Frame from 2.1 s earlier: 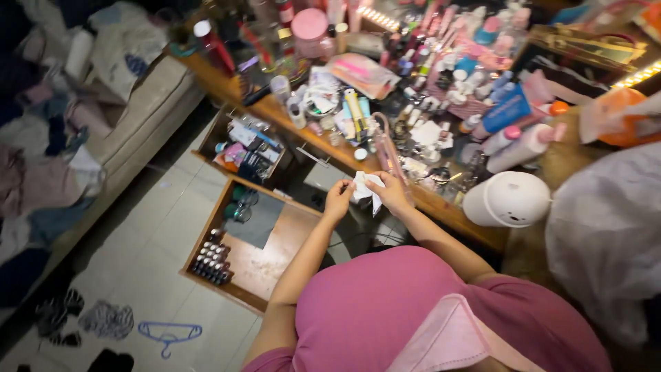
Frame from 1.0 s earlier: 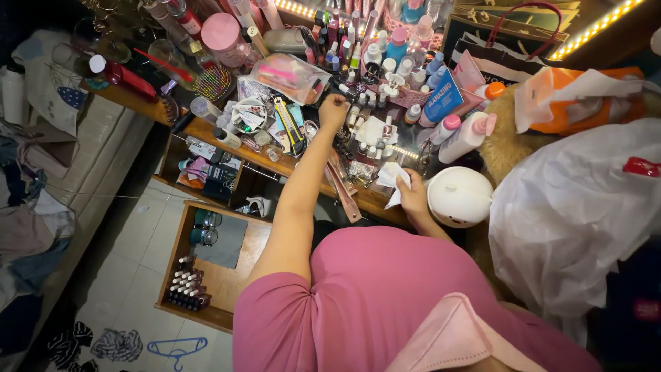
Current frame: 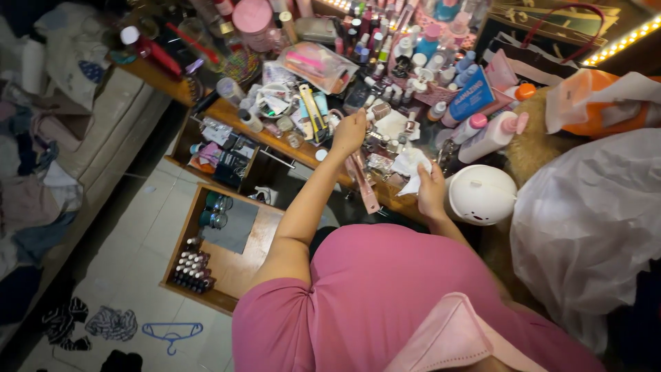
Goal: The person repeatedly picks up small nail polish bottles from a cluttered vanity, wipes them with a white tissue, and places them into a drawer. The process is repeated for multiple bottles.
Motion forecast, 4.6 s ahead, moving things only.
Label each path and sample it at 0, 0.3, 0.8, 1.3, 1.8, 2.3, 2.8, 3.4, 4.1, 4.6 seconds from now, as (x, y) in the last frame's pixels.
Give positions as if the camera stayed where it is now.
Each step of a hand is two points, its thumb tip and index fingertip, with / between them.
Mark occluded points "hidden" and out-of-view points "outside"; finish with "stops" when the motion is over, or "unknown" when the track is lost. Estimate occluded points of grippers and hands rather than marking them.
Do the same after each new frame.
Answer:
white tissue: (411, 167) (372, 152) (253, 221) (243, 232) (236, 231) (241, 207) (231, 211) (219, 215) (251, 198) (236, 221)
pale nail polish bottle with white cap: (366, 107) (321, 149) (234, 211) (204, 230) (196, 227) (192, 221) (204, 246) (192, 250) (206, 246) (205, 248)
left hand: (363, 110)/(365, 126) (318, 139)/(323, 158) (236, 200)/(254, 208) (220, 226)/(217, 209) (210, 219)/(216, 205) (200, 216)/(199, 205) (222, 229)/(214, 215) (205, 233)/(201, 222) (231, 232)/(214, 217) (229, 238)/(213, 231)
right hand: (422, 167)/(419, 159) (387, 152)/(379, 140) (247, 210)/(235, 201) (227, 214)/(220, 211) (224, 224)/(216, 210) (240, 199)/(229, 189) (224, 219)/(216, 219) (216, 204)/(205, 206) (240, 189)/(233, 191) (229, 211)/(233, 216)

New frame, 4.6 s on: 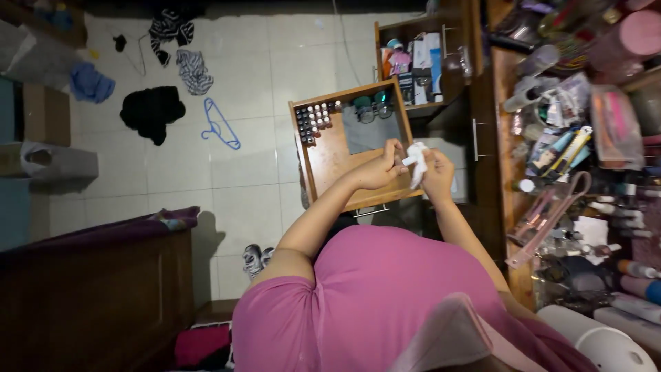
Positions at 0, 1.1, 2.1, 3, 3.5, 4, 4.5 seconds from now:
white tissue: (417, 162) (366, 132) (371, 130) (358, 118) (358, 123) (380, 175) (433, 209)
pale nail polish bottle with white cap: (406, 162) (367, 120) (349, 119) stops
left hand: (405, 168)/(400, 149) (353, 162)/(349, 157) (354, 172)/(351, 170) (344, 178)/(342, 177) (346, 179)/(345, 178) (366, 175)/(364, 173) (425, 204)/(425, 199)
right hand: (427, 151)/(419, 156) (364, 121)/(371, 118) (371, 119)/(372, 111) (356, 107)/(361, 104) (354, 116)/(360, 110) (383, 162)/(384, 161) (435, 208)/(443, 202)

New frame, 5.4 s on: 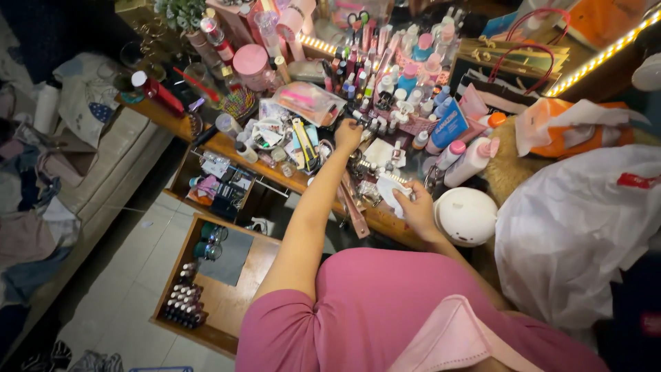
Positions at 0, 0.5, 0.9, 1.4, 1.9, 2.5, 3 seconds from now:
white tissue: (393, 194) (394, 187) (394, 186) (338, 204) (275, 241) (252, 235) (266, 236)
dark glitter nail polish bottle with white cap: (366, 133) (354, 119) (343, 135) (321, 191) (262, 224) (248, 229) (254, 228)
left hand: (363, 123)/(355, 120) (362, 113)/(356, 123) (346, 131)/(352, 134) (315, 186)/(325, 185) (265, 229)/(263, 221) (253, 236)/(252, 224) (248, 226)/(251, 218)
right hand: (396, 192)/(401, 191) (398, 186)/(403, 185) (401, 184)/(403, 179) (342, 195)/(335, 188) (274, 229)/(268, 222) (255, 235)/(252, 227) (260, 220)/(248, 220)

